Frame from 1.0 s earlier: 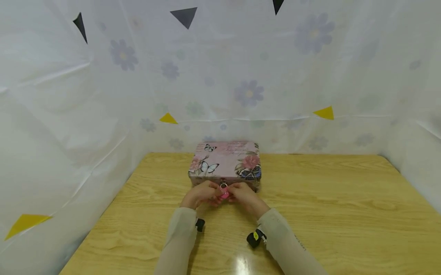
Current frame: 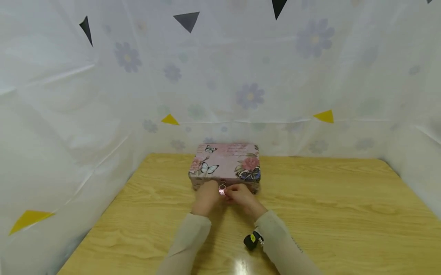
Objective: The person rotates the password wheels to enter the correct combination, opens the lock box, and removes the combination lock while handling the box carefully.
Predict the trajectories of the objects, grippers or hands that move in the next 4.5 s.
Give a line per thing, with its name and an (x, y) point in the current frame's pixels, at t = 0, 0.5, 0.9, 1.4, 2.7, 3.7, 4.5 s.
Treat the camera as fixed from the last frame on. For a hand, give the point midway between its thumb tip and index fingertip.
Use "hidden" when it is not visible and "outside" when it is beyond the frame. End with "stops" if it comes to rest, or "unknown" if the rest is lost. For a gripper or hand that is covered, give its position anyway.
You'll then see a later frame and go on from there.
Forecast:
right hand: (227, 193) (228, 193) (229, 191) (229, 190) (228, 192) (232, 193) (237, 196)

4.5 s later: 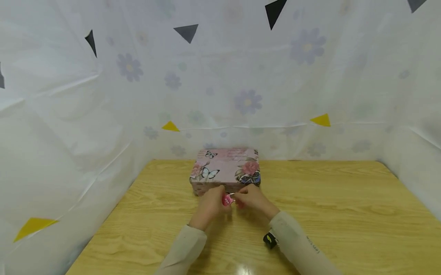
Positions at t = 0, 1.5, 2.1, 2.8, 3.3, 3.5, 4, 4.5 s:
pink combination padlock: (227, 199) (235, 202) (236, 199) (251, 202) (265, 203) (272, 201) (279, 200) (279, 200)
left hand: (228, 203) (236, 205) (236, 201) (251, 204) (267, 205) (274, 202) (281, 203) unknown
right hand: (238, 199) (247, 204) (243, 200) (255, 201) (270, 200) (276, 199) (284, 198) (286, 198)

